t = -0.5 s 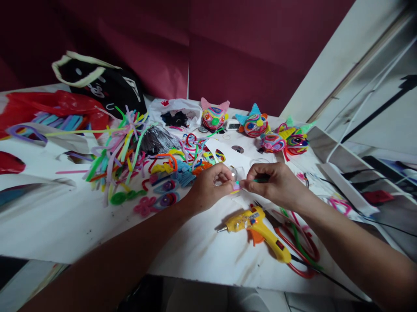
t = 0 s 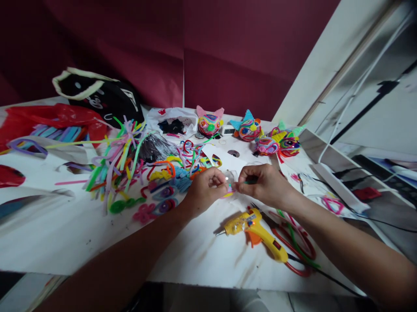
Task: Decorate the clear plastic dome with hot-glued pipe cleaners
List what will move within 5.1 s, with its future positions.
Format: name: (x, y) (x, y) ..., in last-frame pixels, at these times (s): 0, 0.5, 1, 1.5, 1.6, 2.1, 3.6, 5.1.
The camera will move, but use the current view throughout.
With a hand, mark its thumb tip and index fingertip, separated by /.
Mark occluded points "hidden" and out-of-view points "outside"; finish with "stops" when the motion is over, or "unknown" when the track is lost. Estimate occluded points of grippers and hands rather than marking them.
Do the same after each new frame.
clear plastic dome with pink and yellow spiral: (229, 184) (226, 182) (226, 181) (226, 181) (226, 180) (225, 178) (220, 175) (220, 178)
teal pipe cleaner: (235, 184) (234, 179) (236, 176) (238, 174) (238, 174) (240, 170) (232, 169) (238, 164)
left hand: (227, 187)/(224, 184) (224, 181)/(220, 180) (222, 179)/(218, 177) (222, 177)/(217, 177) (221, 177)/(216, 176) (218, 174)/(213, 173) (212, 170)/(207, 171) (218, 173)/(213, 174)
right hand: (236, 186)/(240, 188) (235, 180)/(240, 184) (235, 179)/(240, 179) (234, 178)/(241, 178) (234, 177)/(242, 178) (233, 176)/(242, 178) (229, 171)/(230, 174) (239, 168)/(238, 172)

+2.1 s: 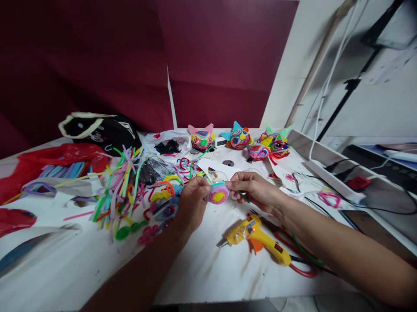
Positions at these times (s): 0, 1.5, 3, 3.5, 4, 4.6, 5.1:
clear plastic dome with pink and yellow spiral: (218, 191) (213, 188) (215, 191) (215, 190) (217, 188) (214, 183) (212, 181)
teal pipe cleaner: (223, 184) (220, 183) (228, 177) (239, 179) (243, 199) stops
yellow hot glue gun: (252, 231) (252, 231) (252, 231) (252, 231) (252, 233) (253, 233) (255, 215)
right hand: (224, 188)/(233, 188) (220, 184)/(223, 186) (229, 179)/(231, 183) (244, 179)/(244, 186) (251, 228)/(245, 220) (264, 240)/(257, 228) (266, 222)/(265, 215)

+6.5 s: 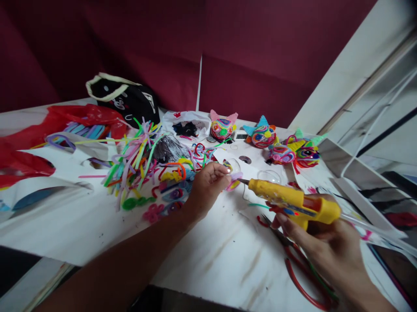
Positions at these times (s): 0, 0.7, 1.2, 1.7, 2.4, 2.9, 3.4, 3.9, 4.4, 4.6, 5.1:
yellow hot glue gun: (292, 202) (292, 210) (291, 211) (291, 212) (292, 207) (289, 210) (290, 211) (291, 208) (291, 205) (291, 206) (290, 209)
right hand: (281, 218)/(289, 209) (279, 224)/(282, 215) (278, 227)/(280, 217) (281, 227)/(288, 216) (281, 219)/(287, 215) (282, 225)/(288, 214) (283, 225)/(290, 213) (286, 221)/(291, 210) (285, 219)/(289, 212) (285, 222)/(289, 210) (285, 223)/(291, 211)

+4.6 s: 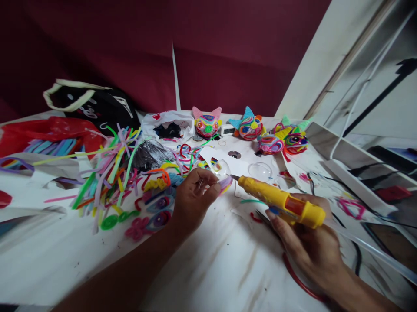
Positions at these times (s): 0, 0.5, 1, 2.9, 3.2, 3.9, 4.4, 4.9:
clear plastic dome with pink and yellow spiral: (222, 176) (221, 177) (222, 178) (219, 175) (219, 176) (227, 182) (227, 185) (226, 187)
teal pipe cleaner: (254, 202) (254, 202) (254, 202) (254, 202) (254, 202) (254, 198) (250, 189) (247, 180)
yellow hot glue gun: (281, 201) (280, 204) (278, 210) (247, 227) (248, 227) (247, 231) stops
left hand: (220, 186)/(215, 183) (220, 186)/(215, 183) (222, 187)/(216, 184) (214, 176)/(210, 170) (215, 176)/(210, 170) (225, 186)/(218, 181) (222, 188)/(219, 183) (223, 189)/(220, 186)
right hand: (275, 219)/(278, 207) (276, 221)/(280, 208) (276, 224)/(276, 213) (282, 251)/(269, 241) (276, 254)/(262, 245) (267, 201)/(260, 201) (254, 193)/(253, 195) (252, 185)/(249, 184)

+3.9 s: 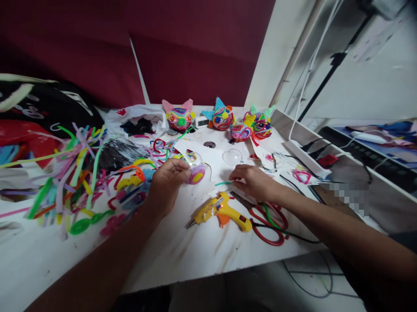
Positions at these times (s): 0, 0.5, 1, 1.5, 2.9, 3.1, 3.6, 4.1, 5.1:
clear plastic dome with pink and yellow spiral: (195, 169) (195, 172) (195, 173) (194, 174) (192, 175) (191, 176) (188, 174) (188, 173) (184, 176)
teal pipe cleaner: (228, 182) (224, 175) (217, 166) (211, 170) (202, 174) (201, 175) (203, 171) (200, 171) (195, 169)
left hand: (193, 173)/(186, 169) (191, 174)/(188, 171) (192, 176)/(190, 173) (193, 177)/(190, 173) (193, 176)/(187, 175) (191, 177)/(185, 176) (187, 177)/(180, 176) (185, 176)/(178, 175) (176, 175)/(171, 174)
right hand: (236, 182)/(230, 183) (224, 177)/(224, 179) (214, 168)/(213, 168) (205, 173)/(204, 173) (201, 175)/(199, 179) (199, 176)/(197, 180) (198, 173)/(200, 172) (193, 170)/(201, 173) (190, 171)/(196, 164)

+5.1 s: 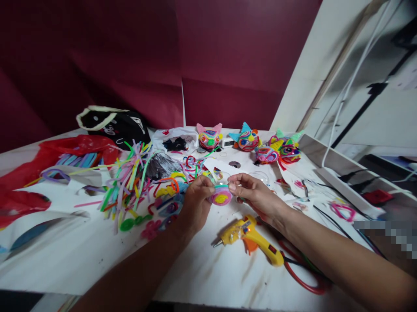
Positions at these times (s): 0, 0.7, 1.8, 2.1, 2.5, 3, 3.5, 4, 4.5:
clear plastic dome with pink and yellow spiral: (220, 192) (219, 193) (222, 193) (222, 193) (222, 193) (227, 201) (225, 203) (226, 201) (223, 200)
teal pipe cleaner: (225, 185) (224, 186) (226, 186) (226, 186) (226, 186) (228, 196) (227, 201) (227, 196) (224, 193)
left hand: (215, 190)/(209, 189) (212, 189)/(207, 188) (215, 189)/(211, 189) (213, 187)/(210, 188) (214, 185)/(213, 185) (225, 196)/(224, 191) (226, 200)/(222, 195) (224, 198)/(219, 193) (223, 196)/(217, 193)
right hand: (228, 188)/(230, 182) (227, 189)/(232, 190) (231, 188)/(234, 190) (231, 188)/(233, 190) (230, 188)/(234, 190) (230, 200)/(237, 195) (227, 204)/(231, 195) (231, 195)/(228, 189) (228, 190)/(229, 187)

